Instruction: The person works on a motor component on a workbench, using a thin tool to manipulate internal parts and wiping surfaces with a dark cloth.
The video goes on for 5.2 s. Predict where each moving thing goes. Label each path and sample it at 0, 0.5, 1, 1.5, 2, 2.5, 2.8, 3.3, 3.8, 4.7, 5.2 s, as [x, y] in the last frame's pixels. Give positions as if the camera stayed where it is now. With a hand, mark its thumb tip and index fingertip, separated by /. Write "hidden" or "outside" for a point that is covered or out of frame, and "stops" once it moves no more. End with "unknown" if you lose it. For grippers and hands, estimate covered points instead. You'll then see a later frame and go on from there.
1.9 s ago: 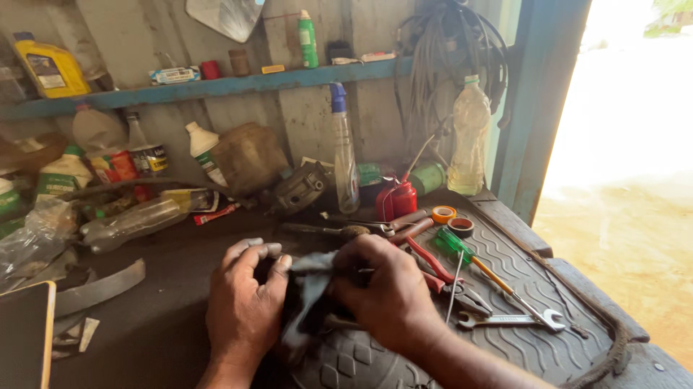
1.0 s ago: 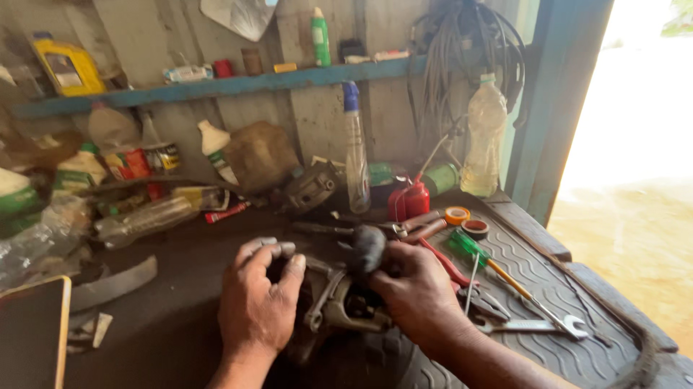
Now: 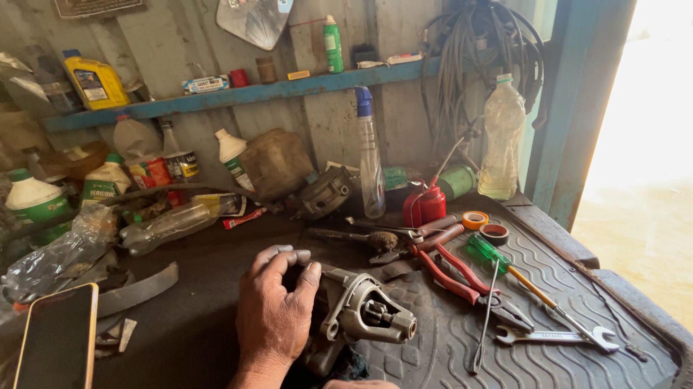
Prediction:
metal starter motor: [346, 309] [337, 292] [342, 310] [337, 305] [320, 308] [323, 297] [333, 294] [333, 290] [352, 283] [346, 270] [364, 282]
dark cloth: [352, 367] [316, 355] [328, 375] [489, 212] [384, 332] [394, 303] [416, 308] [423, 329] [427, 323] [392, 290] [368, 353]
left hand: [317, 266]/[304, 258] [319, 269]/[305, 258] [313, 273]/[297, 258] [301, 265]/[275, 250] [296, 269]/[266, 281] [274, 252]/[270, 278] [280, 250]/[266, 269] [269, 244]/[274, 286] [360, 284]/[329, 244] [353, 261]/[332, 237] [352, 262]/[328, 238]
right hand: [322, 388]/[315, 374] [357, 371]/[343, 347] outside/[347, 380] [507, 212]/[496, 190] [394, 374]/[364, 299] [392, 329]/[380, 283] [391, 297]/[402, 273] [396, 299]/[395, 282] [406, 279]/[400, 279] [384, 333]/[371, 282] [388, 361]/[362, 335]

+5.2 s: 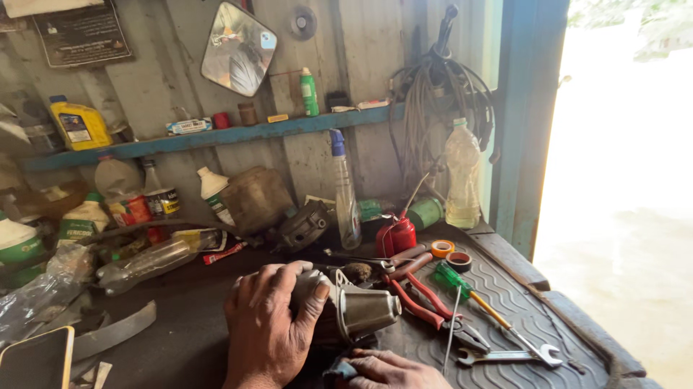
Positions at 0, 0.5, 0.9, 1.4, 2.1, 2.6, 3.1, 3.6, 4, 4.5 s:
dark cloth: [341, 371] [356, 370] [391, 307] [382, 311] [398, 318] [340, 376] [383, 372] stops
thin metal rod tool: [450, 331] [450, 331] [450, 331] [450, 331] [450, 331] [450, 331] [450, 331] [463, 300] [457, 286] [458, 266]
right hand: [364, 383]/[340, 358] [356, 375]/[341, 352] [409, 299]/[406, 278] [398, 292]/[398, 283] [403, 332]/[403, 305] [407, 346]/[406, 335] [440, 306]/[476, 321] [463, 301]/[473, 305] [463, 277]/[440, 259] [421, 273]/[407, 272]

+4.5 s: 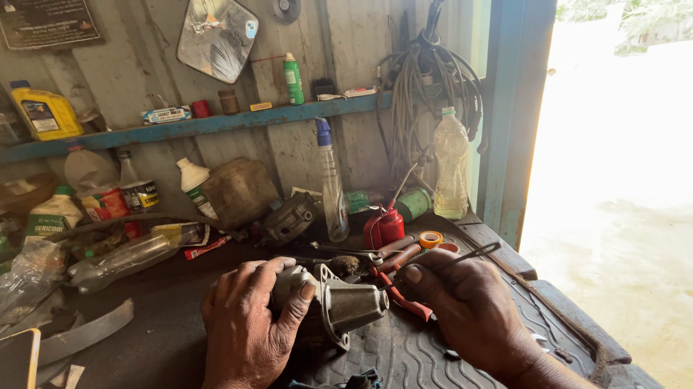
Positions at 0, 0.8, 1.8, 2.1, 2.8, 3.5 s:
thin metal rod tool: [446, 265] [408, 291] [400, 303] hidden hidden [403, 318]
left hand: [311, 287]/[288, 260] [317, 287]/[293, 261] [339, 285]/[296, 258] stops
right hand: [408, 269]/[394, 268] [412, 299]/[402, 299] [417, 325]/[405, 299] [416, 344]/[405, 326] [408, 351]/[401, 340] [416, 357]/[404, 347]

